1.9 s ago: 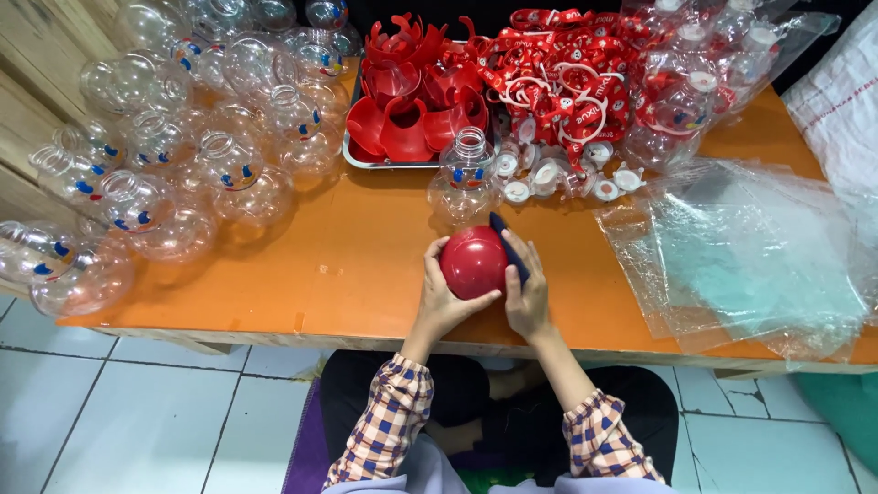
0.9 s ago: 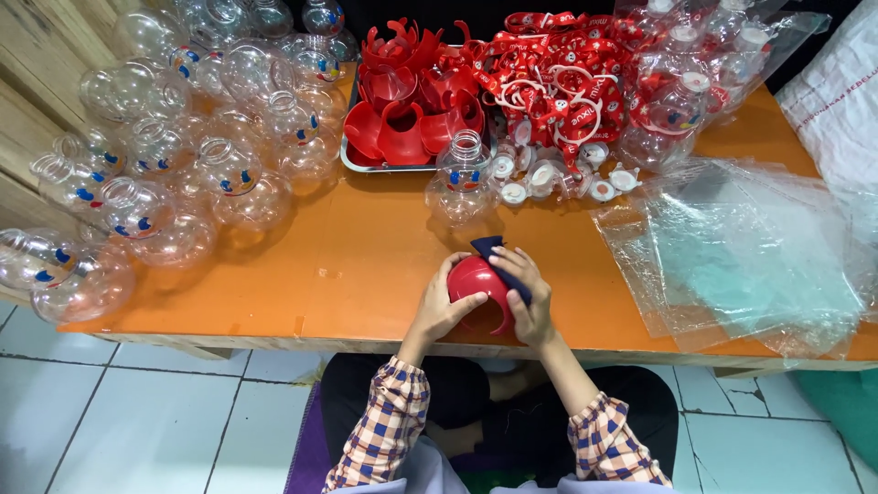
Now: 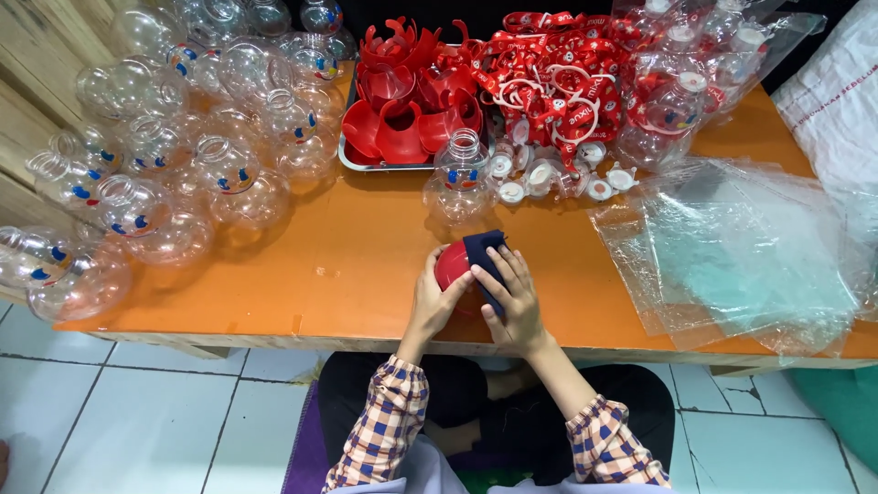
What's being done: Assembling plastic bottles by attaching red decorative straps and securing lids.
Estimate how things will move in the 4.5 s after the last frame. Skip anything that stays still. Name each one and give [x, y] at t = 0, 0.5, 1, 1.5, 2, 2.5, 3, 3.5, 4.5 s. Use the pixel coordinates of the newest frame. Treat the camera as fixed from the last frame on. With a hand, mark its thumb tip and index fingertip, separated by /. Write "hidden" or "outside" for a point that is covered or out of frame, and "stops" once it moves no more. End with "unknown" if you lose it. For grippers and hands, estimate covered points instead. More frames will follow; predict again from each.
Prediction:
red plastic shell cover: [457, 269] [455, 263] [426, 245] [437, 248] [457, 258] [462, 262] [478, 286] [474, 261] [479, 269]
navy blue cloth: [484, 261] [488, 247] [469, 270] [482, 256] [489, 232] [484, 240] [471, 249] [528, 254] [578, 223]
left hand: [476, 274]/[451, 245] [462, 267]/[441, 244] [421, 246]/[413, 240] [439, 251]/[413, 241] [481, 280]/[442, 237] [488, 280]/[446, 244] [501, 306]/[474, 261] [476, 273]/[453, 241] [484, 280]/[462, 245]
right hand: [484, 306]/[473, 267] [488, 293]/[483, 254] [473, 313]/[455, 287] [475, 303]/[468, 271] [474, 275]/[468, 242] [489, 246]/[471, 229] [483, 253]/[461, 260] [549, 231]/[544, 241] [510, 288]/[509, 247]

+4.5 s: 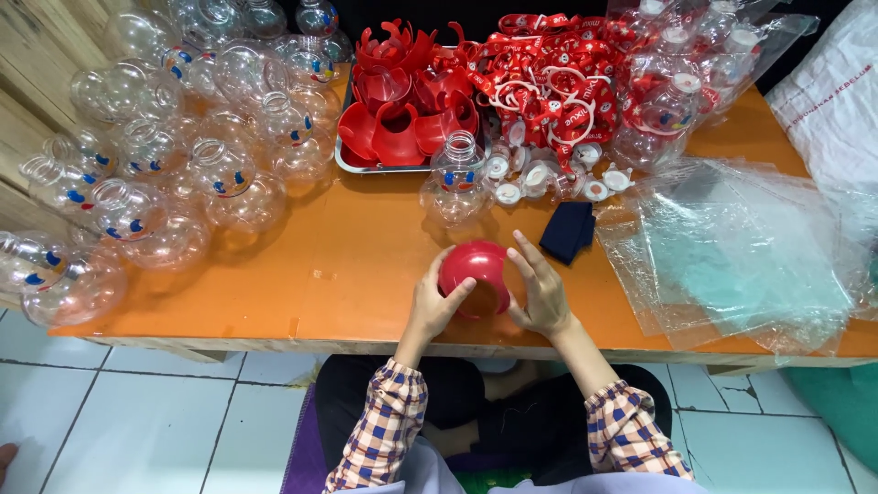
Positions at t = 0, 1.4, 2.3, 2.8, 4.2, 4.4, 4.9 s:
red plastic shell cover: [475, 270] [551, 244] [489, 198] [474, 210] stops
clear bottle with cartoon face: [457, 184] [467, 227] [491, 259] stops
left hand: [480, 281]/[458, 246] [475, 270]/[446, 210] [490, 309]/[469, 219] [494, 311]/[474, 220] [506, 285]/[474, 225] [508, 282]/[474, 227] [506, 280]/[468, 236]
right hand: [505, 289]/[505, 248] [578, 251]/[580, 231] [509, 198]/[494, 178] [508, 204]/[487, 186] [492, 206]/[490, 190] [489, 205]/[488, 191] [494, 213]/[488, 190]

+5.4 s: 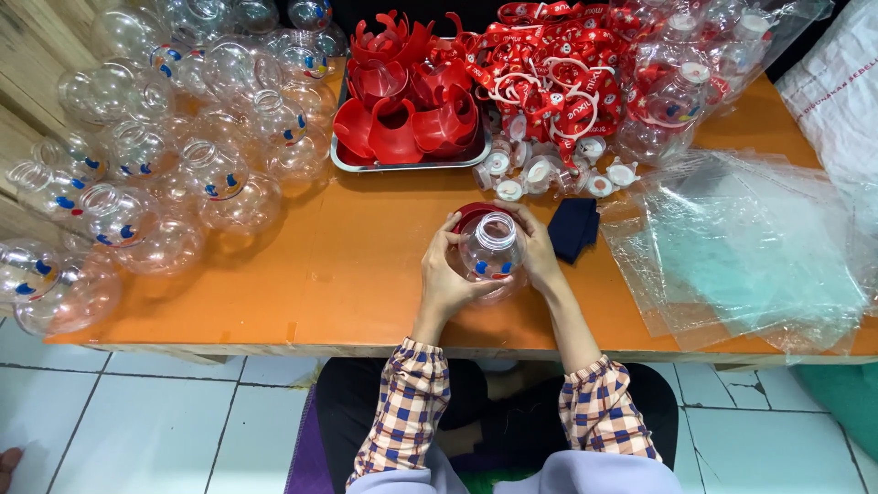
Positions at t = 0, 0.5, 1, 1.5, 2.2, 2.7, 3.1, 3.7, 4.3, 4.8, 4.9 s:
red plastic shell cover: [475, 214] [474, 217] [472, 217] [473, 218] [473, 219] [472, 219] [472, 221] [470, 262] [472, 256] [469, 248] [469, 246]
clear bottle with cartoon face: [492, 257] [492, 257] [493, 256] [492, 257] [492, 256] [492, 256] [492, 256] [489, 253] [493, 253] [490, 240] [490, 239]
white bottle lid: hidden hidden hidden hidden hidden hidden hidden hidden [564, 167] [566, 128] [559, 130]
left hand: [508, 283]/[469, 240] [508, 284]/[469, 242] [508, 282]/[468, 245] [507, 283]/[468, 246] [506, 283]/[469, 244] [506, 281]/[467, 246] [507, 282]/[466, 248] [509, 282]/[467, 236] [514, 294]/[462, 238] [508, 272]/[460, 227] [507, 272]/[459, 225]
right hand: [502, 216]/[491, 198] [501, 219]/[494, 205] [505, 218]/[497, 210] [510, 221]/[500, 213] [511, 224]/[503, 215] [513, 224]/[505, 219] [516, 228]/[508, 223] [527, 236]/[510, 228] [529, 189]/[540, 161] [561, 141]/[601, 104] [559, 150]/[595, 107]

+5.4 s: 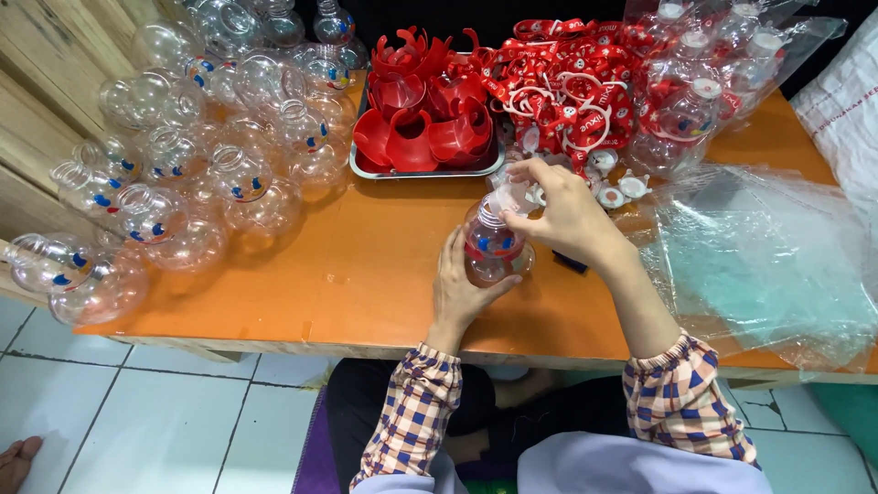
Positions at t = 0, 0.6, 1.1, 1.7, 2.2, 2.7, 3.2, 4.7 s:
white bottle lid: [513, 200] [502, 206] [505, 206] [508, 203] [507, 189] [562, 187] [543, 224] [543, 224]
white bottle lid: hidden hidden hidden hidden hidden hidden [579, 200] [488, 198]
left hand: [521, 285]/[465, 225] [524, 286]/[470, 227] [526, 286]/[470, 227] [526, 286]/[469, 227] [525, 284]/[469, 227] [510, 269]/[448, 228] stops
right hand: [503, 217]/[510, 174] [478, 209]/[518, 185] [498, 217]/[494, 189] [492, 217]/[508, 198] [511, 198]/[516, 182] [565, 199]/[572, 195] [572, 200]/[573, 193] [497, 218]/[500, 201]

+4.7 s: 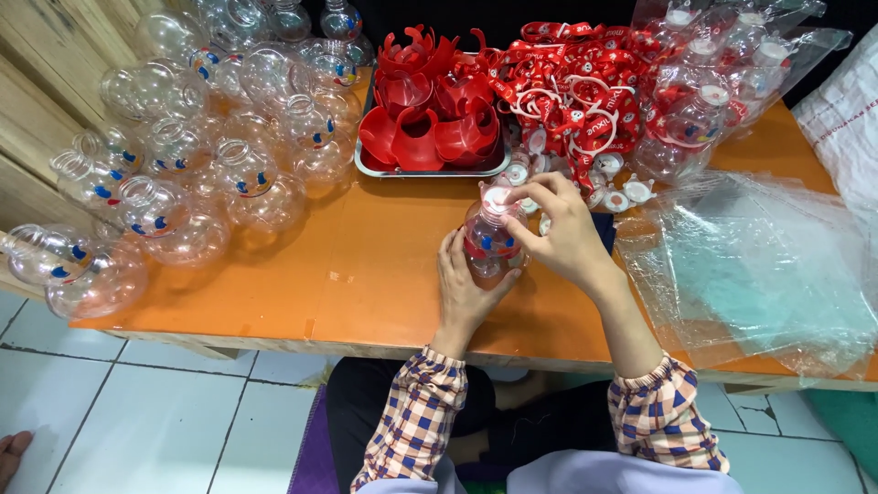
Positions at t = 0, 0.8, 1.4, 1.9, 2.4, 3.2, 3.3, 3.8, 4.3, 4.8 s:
white bottle lid: [498, 199] [512, 209] [514, 208] [508, 209] [511, 211] [510, 208] [509, 208] [514, 210] stops
left hand: [520, 274]/[463, 227] [525, 289]/[476, 233] stops
right hand: [506, 219]/[510, 202] [508, 228]/[515, 208] [506, 220]/[519, 208] [518, 224]/[508, 220] [518, 229]/[514, 222] [500, 222]/[514, 217] [500, 223]/[517, 217] [510, 227]/[520, 215] [494, 219]/[524, 216] [506, 234]/[505, 194]

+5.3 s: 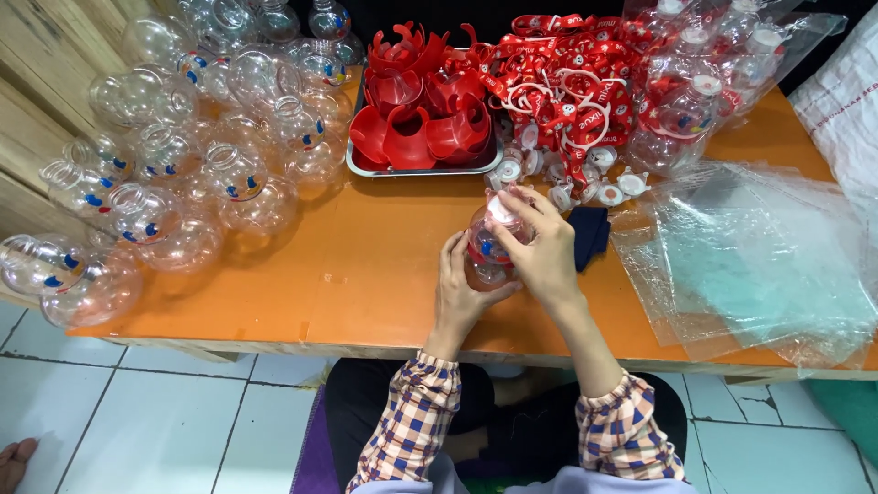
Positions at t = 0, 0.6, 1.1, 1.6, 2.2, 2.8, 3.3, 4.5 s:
red plastic shell cover: [476, 251] [476, 249] [476, 249] [476, 250] [453, 227] [410, 196] [403, 190] [403, 190]
clear bottle with cartoon face: [492, 248] [492, 248] [491, 248] [491, 248] [470, 221] [425, 189] stops
white bottle lid: [503, 210] [505, 209] [505, 208] [509, 208] [471, 180] [420, 149] stops
red printed lanyard strap: hidden hidden hidden [583, 137] [583, 137] [583, 137] [579, 140] [483, 230]
left hand: [521, 288]/[469, 232] [522, 287]/[470, 231] [522, 288]/[469, 230] [521, 287]/[471, 231] [498, 256]/[439, 210] [454, 220]/[394, 186] [443, 215]/[383, 187] [465, 249]/[460, 250]
right hand: [490, 224]/[498, 194] [488, 224]/[501, 196] [488, 221]/[490, 198] [488, 222]/[494, 198] [564, 245]/[592, 224] [559, 248]/[586, 223] [546, 185]/[558, 169] [500, 266]/[515, 249]

